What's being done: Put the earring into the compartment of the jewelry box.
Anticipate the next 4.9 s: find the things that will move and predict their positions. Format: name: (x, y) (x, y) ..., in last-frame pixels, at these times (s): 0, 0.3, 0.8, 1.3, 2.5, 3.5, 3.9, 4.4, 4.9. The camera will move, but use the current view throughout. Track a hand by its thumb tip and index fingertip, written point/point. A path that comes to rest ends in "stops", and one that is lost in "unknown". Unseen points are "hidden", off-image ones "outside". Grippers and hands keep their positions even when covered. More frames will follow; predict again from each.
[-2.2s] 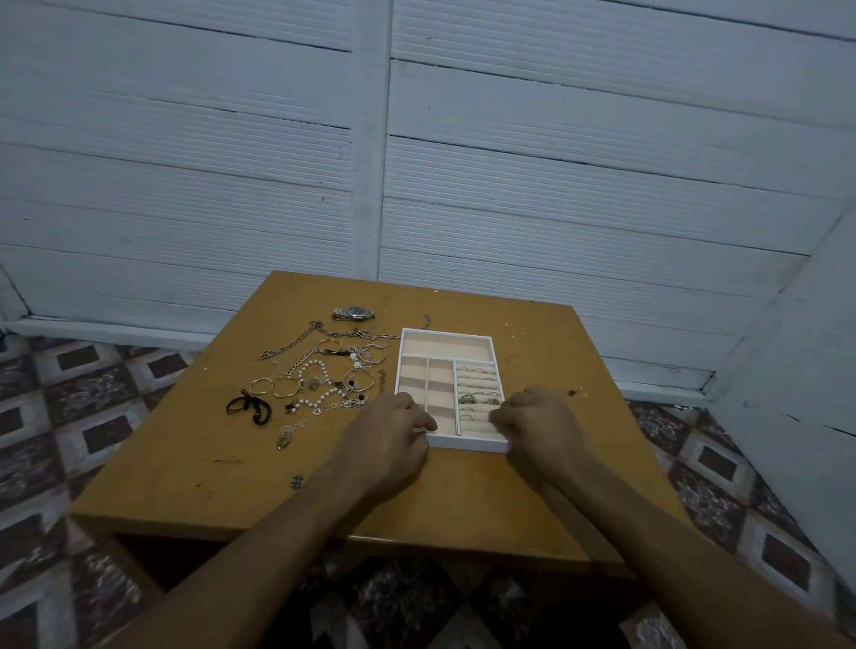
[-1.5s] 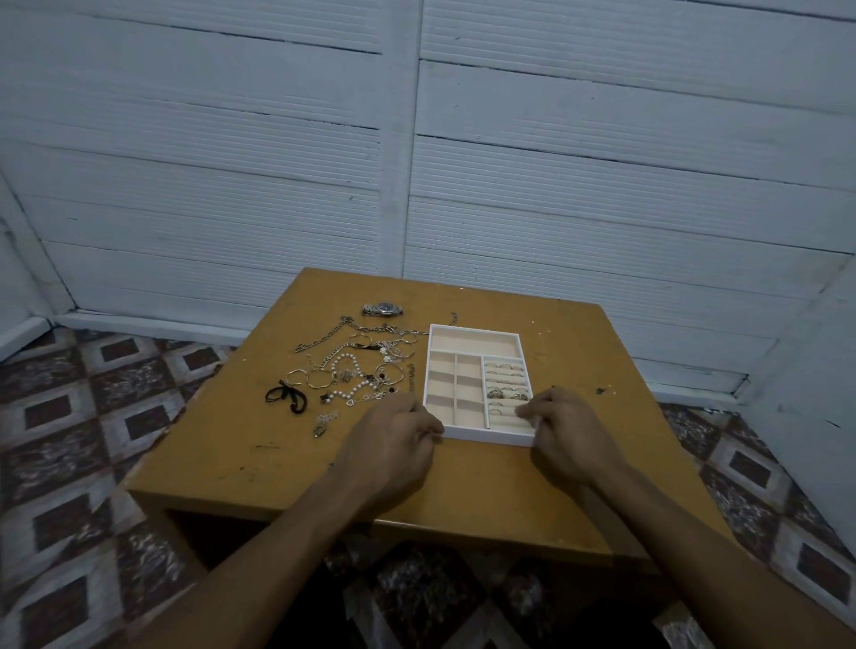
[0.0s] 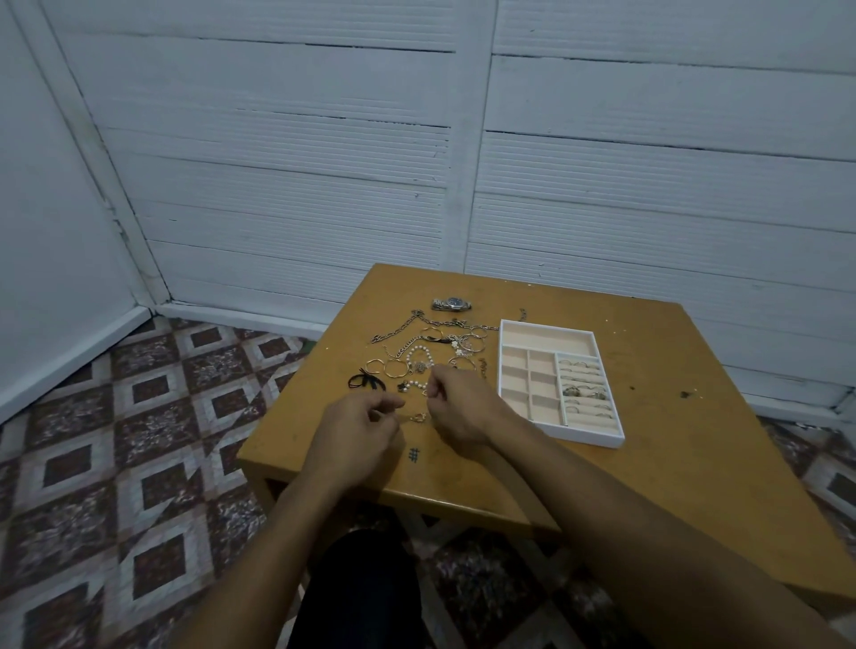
gold pendant earring: (412, 418) (451, 381) hidden hidden hidden hidden hidden (518, 408) (518, 408)
pearl strand piece with black stone: (413, 385) (413, 385) (413, 385) (413, 385) (413, 385) (413, 385) (425, 381) (428, 348) (483, 352)
left hand: (394, 408)/(405, 395) (442, 375)/(442, 369) (476, 395)/(501, 396) (497, 402)/(518, 407) (498, 365)/(512, 385) (424, 389)/(422, 376) (421, 386)/(421, 376) (415, 359)/(417, 338) (450, 364)/(476, 366)
right hand: (432, 397)/(429, 397) (457, 377)/(453, 375) (505, 387)/(501, 380) (517, 399)/(510, 392) (534, 380)/(529, 380) (429, 370)/(424, 364) (436, 374)/(432, 369) (439, 333)/(438, 337) (476, 330)/(475, 335)

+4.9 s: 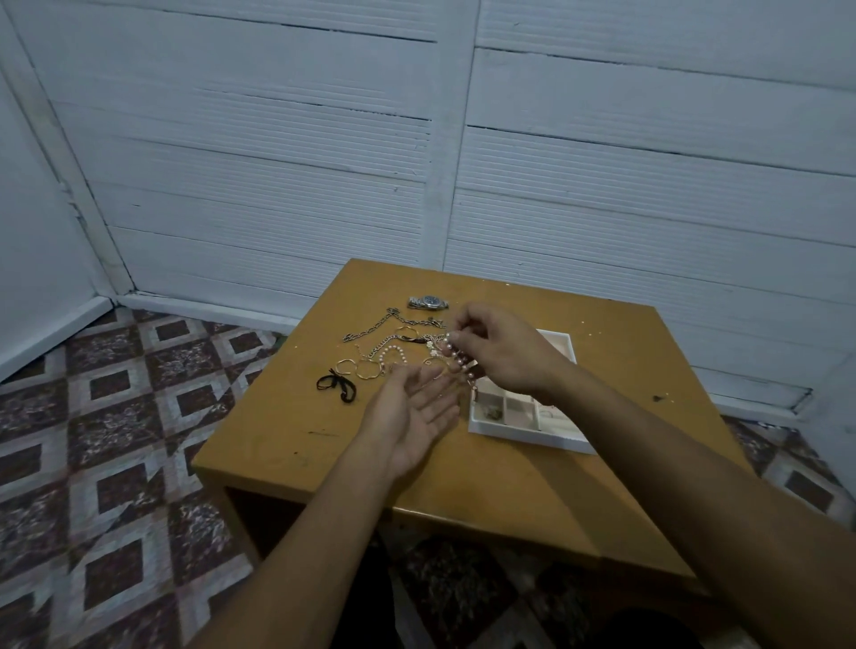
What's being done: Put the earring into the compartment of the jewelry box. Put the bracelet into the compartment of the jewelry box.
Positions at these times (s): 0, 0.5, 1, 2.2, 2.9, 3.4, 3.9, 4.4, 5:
pearl strand piece with black stone: (456, 356) (468, 389) (479, 390) (487, 422) (507, 414) (524, 416) stops
left hand: (423, 367)/(449, 369) (462, 385)/(484, 386) (468, 408)/(477, 392) (474, 396)/(501, 403) (498, 375)/(519, 398) (523, 364)/(528, 394) (442, 379)/(451, 382) (421, 351)/(422, 354) (424, 348)/(423, 352)
right hand: (450, 333)/(448, 339) (478, 339)/(472, 343) (511, 376)/(510, 373) (498, 398)/(483, 399) (534, 381)/(516, 383) (545, 382)/(531, 384) (511, 372)/(500, 374) (459, 348)/(455, 347) (449, 340)/(451, 341)

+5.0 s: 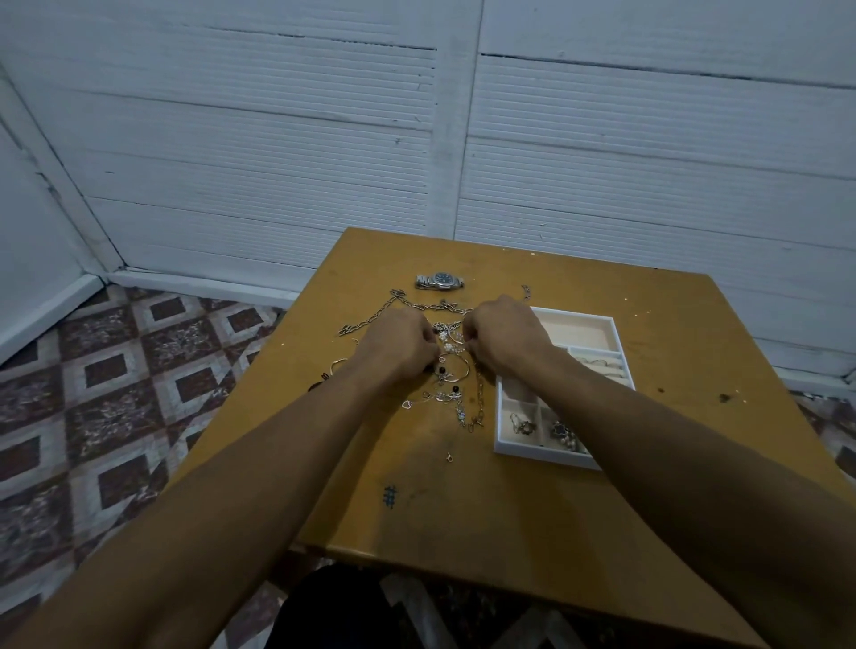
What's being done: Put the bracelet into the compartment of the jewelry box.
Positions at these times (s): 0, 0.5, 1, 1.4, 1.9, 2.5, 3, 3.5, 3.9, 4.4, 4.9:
large thin hoop: (461, 336) (469, 322) (509, 288) (529, 304) (548, 322) (566, 334) (543, 337) (535, 328) (557, 318) (596, 332) (595, 341)
large thin hoop: (453, 368) (453, 368) (453, 368) (453, 368) (446, 354) (443, 354) (435, 350) (433, 349) (434, 350) (459, 351) (460, 356)
left hand: (437, 342)/(435, 345) (449, 350)/(439, 352) (447, 348)/(437, 351) (448, 344)/(445, 346) (449, 321)/(451, 329) (449, 326)/(450, 329) (441, 322)/(444, 328) (425, 324)/(432, 330) (427, 322)/(430, 333) (442, 335)/(453, 338) (443, 335)/(453, 343)
right hand: (467, 330)/(468, 331) (470, 309)/(472, 306) (513, 291)/(516, 295) (543, 293)/(535, 287) (568, 307)/(556, 296) (588, 318)/(574, 312) (562, 321)/(550, 314) (556, 313)/(544, 308) (583, 306)/(571, 305) (614, 313)/(603, 316) (606, 320)/(598, 321)

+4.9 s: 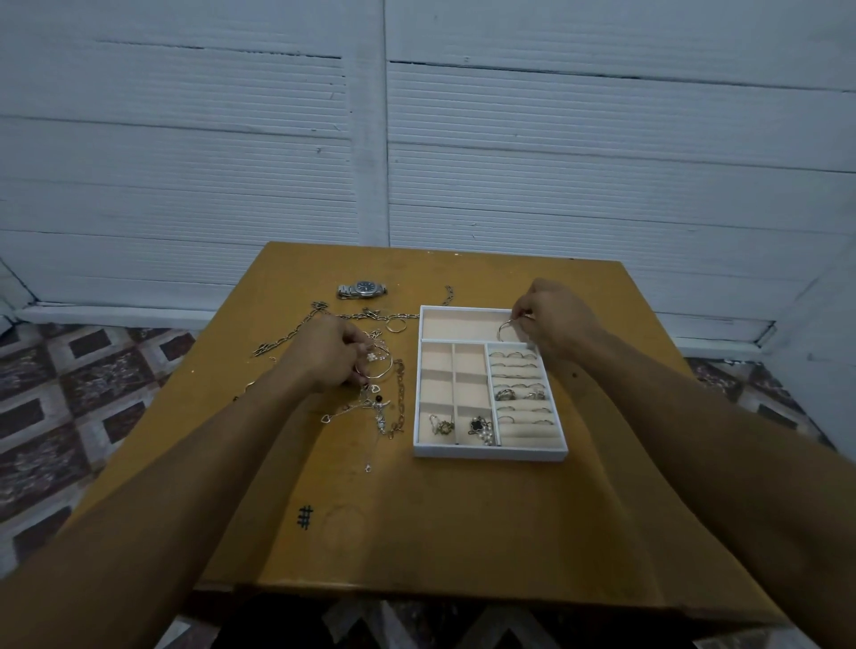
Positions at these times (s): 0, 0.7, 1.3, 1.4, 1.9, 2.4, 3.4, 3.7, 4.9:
large thin hoop: (376, 364) (376, 365) (355, 349) (353, 344) (344, 332) (365, 351) (505, 332) stops
left hand: (360, 345)/(371, 352) (363, 344)/(373, 351) (343, 324)/(349, 330) (341, 319)/(347, 326) (325, 314)/(336, 321) (346, 335)/(351, 341) (490, 317)/(495, 322) (496, 320)/(503, 323) (300, 335)/(299, 330)
right hand: (521, 313)/(515, 315) (517, 318)/(512, 320) (386, 363)/(385, 359) (384, 358)/(384, 352) (360, 374)/(365, 354) (433, 355)/(422, 353) (582, 337)/(577, 324) (580, 339)/(573, 324) (361, 349)/(388, 342)

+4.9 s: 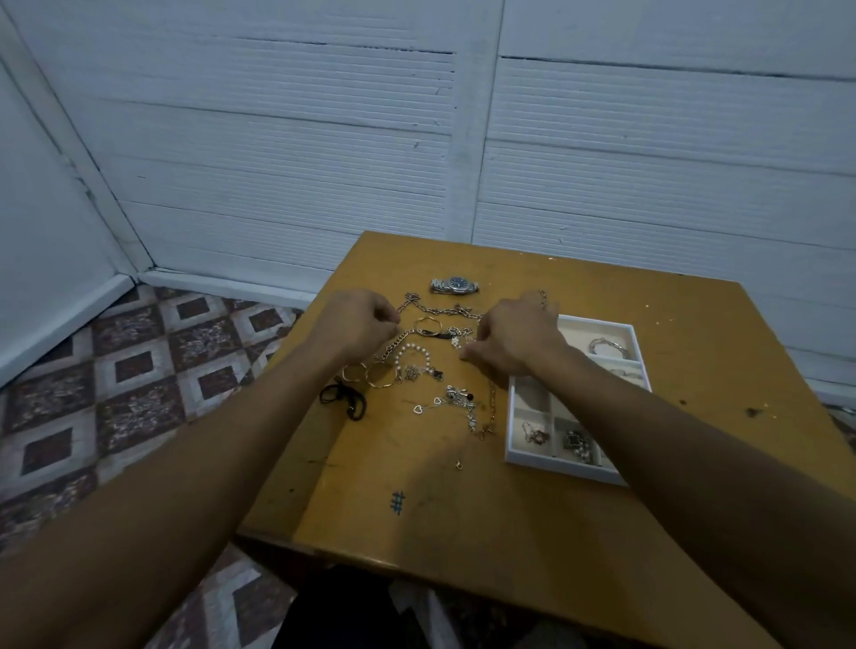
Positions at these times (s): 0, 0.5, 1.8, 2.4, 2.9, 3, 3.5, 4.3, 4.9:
small hoop earring with white charm: (461, 344) (464, 345) (513, 319) (537, 323) (549, 331) (562, 330) (631, 342) (617, 348) hidden
small hoop earring with white charm: (472, 343) (472, 343) (472, 343) (485, 349) (491, 326) (494, 325) (531, 342) (576, 341) (625, 345)
left hand: (399, 324)/(397, 319) (426, 330)/(427, 325) (472, 345)/(472, 324) (473, 350)/(477, 337) (489, 333)/(482, 329) (490, 329)/(490, 326) (519, 333)/(522, 329) (571, 328)/(572, 325) (614, 336)/(617, 335)
right hand: (455, 345)/(481, 340) (458, 348)/(473, 332) (518, 301)/(513, 303) (542, 308)/(537, 315) (554, 317)/(548, 322) (569, 315)/(563, 320) (633, 329)/(622, 335) (615, 337)/(605, 337) (659, 333)/(642, 333)

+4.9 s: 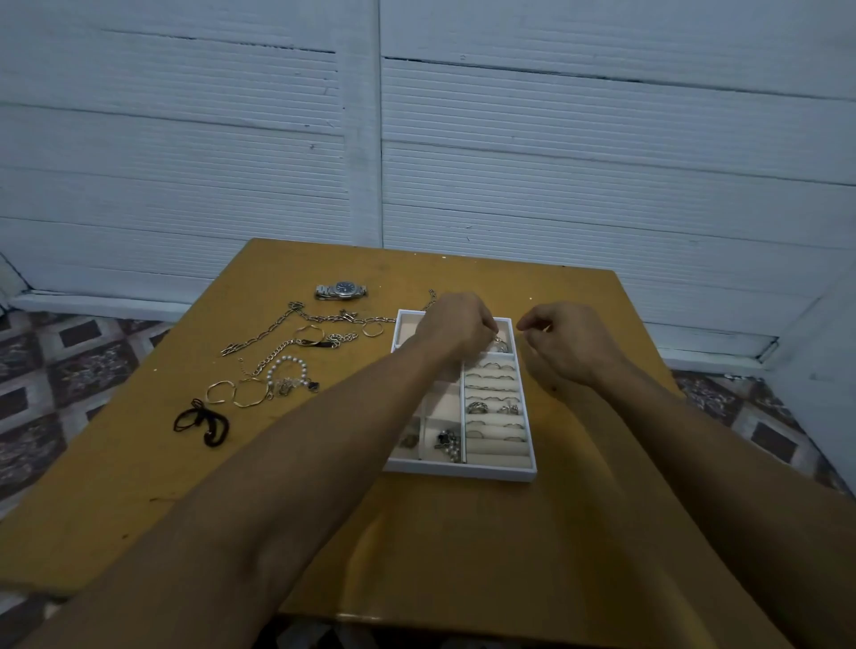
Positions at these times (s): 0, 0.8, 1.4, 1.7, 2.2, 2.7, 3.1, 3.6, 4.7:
small hoop earring with white charm: (496, 339) (495, 342) (469, 346) (469, 346) (469, 346) hidden hidden hidden hidden
angular gold hoop: (249, 392) (249, 392) (249, 392) (249, 392) (249, 392) (249, 392) (251, 391) (229, 399) (262, 391)
small gold hoop: (372, 329) (372, 329) (372, 329) (372, 329) (372, 329) (372, 329) (372, 329) hidden (369, 305)
left hand: (491, 331)/(495, 329) (493, 327)/(496, 326) (256, 373)/(250, 365) (260, 398)/(246, 373) (259, 396)/(248, 371) (261, 398)/(255, 367) (260, 398)/(252, 369) (237, 382)/(232, 383) (266, 372)/(261, 378)
right hand: (528, 324)/(516, 325) (526, 327)/(517, 309) (348, 338)/(336, 335) (310, 358)/(301, 357) (310, 355)/(297, 347) (379, 313)/(370, 307) (361, 326)/(371, 318) (371, 321)/(376, 316) (367, 301)/(378, 306)

